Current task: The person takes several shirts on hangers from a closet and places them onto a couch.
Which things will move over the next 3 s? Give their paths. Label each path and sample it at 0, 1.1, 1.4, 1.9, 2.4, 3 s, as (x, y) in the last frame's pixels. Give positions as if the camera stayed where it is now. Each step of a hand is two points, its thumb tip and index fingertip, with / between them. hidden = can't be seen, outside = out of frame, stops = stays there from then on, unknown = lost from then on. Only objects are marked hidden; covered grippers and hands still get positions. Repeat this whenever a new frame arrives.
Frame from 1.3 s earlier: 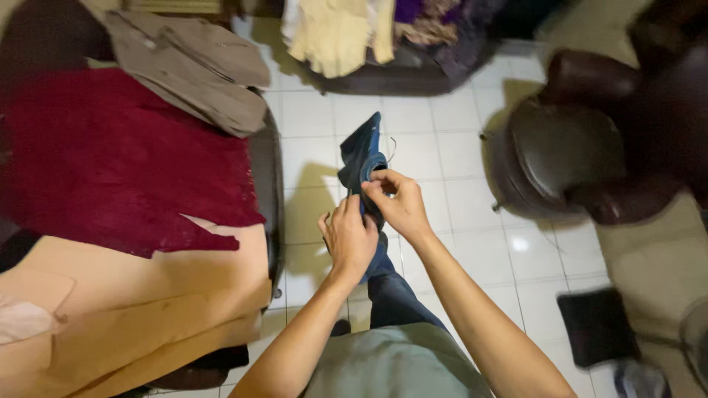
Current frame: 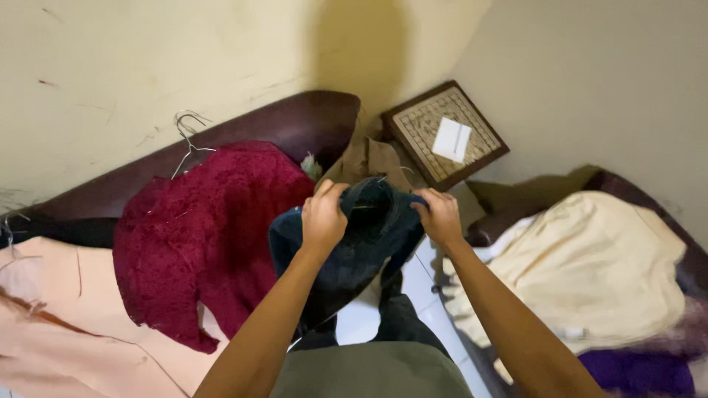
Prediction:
blue denim shirt on a wire hanger: (348, 245) (354, 200) (355, 208) stops
left hand: (337, 205)/(347, 188) (327, 203)/(303, 182) (334, 187)/(309, 163) (325, 198)/(292, 173) (228, 343)/(163, 338) outside
right hand: (413, 204)/(415, 197) (374, 136)/(370, 120) (373, 143)/(367, 119) (365, 155)/(354, 130) (285, 269)/(259, 245) outside

